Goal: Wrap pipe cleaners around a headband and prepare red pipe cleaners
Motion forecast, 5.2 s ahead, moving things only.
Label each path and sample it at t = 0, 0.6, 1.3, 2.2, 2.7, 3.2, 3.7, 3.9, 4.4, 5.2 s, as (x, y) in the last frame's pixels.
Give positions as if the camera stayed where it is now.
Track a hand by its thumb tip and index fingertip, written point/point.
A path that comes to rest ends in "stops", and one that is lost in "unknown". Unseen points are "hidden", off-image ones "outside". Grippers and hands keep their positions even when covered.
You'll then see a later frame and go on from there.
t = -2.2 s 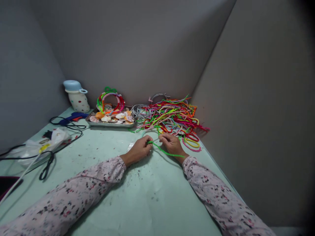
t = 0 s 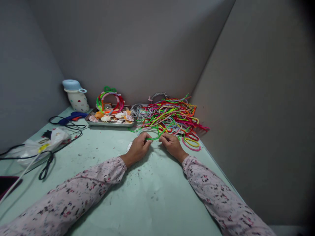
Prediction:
green pipe cleaner: (160, 134) (157, 129) (156, 128) (154, 127) (155, 129) stops
left hand: (151, 141)/(151, 141) (151, 141)/(151, 142) (152, 141)/(151, 142) (152, 141)/(151, 140) (152, 141)/(151, 143) (147, 137)/(148, 132) (149, 138)/(149, 138) (149, 139)/(150, 139) (152, 142)/(155, 140) (152, 142)/(151, 144)
right hand: (160, 138)/(159, 140) (160, 138)/(158, 140) (160, 137)/(158, 140) (159, 138)/(157, 138) (159, 139)/(157, 138) (161, 136)/(159, 138) (159, 139)/(158, 131) (159, 139)/(157, 135) (158, 140)/(156, 137) (157, 142)/(154, 142)

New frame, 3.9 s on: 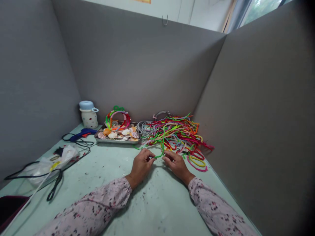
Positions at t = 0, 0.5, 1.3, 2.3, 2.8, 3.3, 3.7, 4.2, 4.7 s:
green pipe cleaner: (162, 148) (162, 150) (160, 149) (157, 151) stops
right hand: (164, 158)/(162, 153) (164, 159)/(161, 156) (162, 161)/(159, 160) stops

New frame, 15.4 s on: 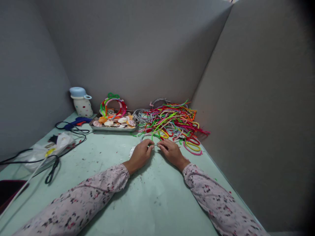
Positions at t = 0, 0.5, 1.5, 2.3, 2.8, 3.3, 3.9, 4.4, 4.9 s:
green pipe cleaner: (152, 138) (152, 138) (153, 139) (153, 140) (153, 140) (153, 140) (153, 140) (153, 143) (155, 144)
right hand: (159, 146)/(157, 145) (159, 146)/(156, 145) (159, 146)/(157, 145) (159, 147)/(156, 146) (159, 146)/(156, 145) (159, 147)/(157, 145) (159, 147)/(156, 145) (162, 144)/(163, 135) (157, 150)/(154, 143)

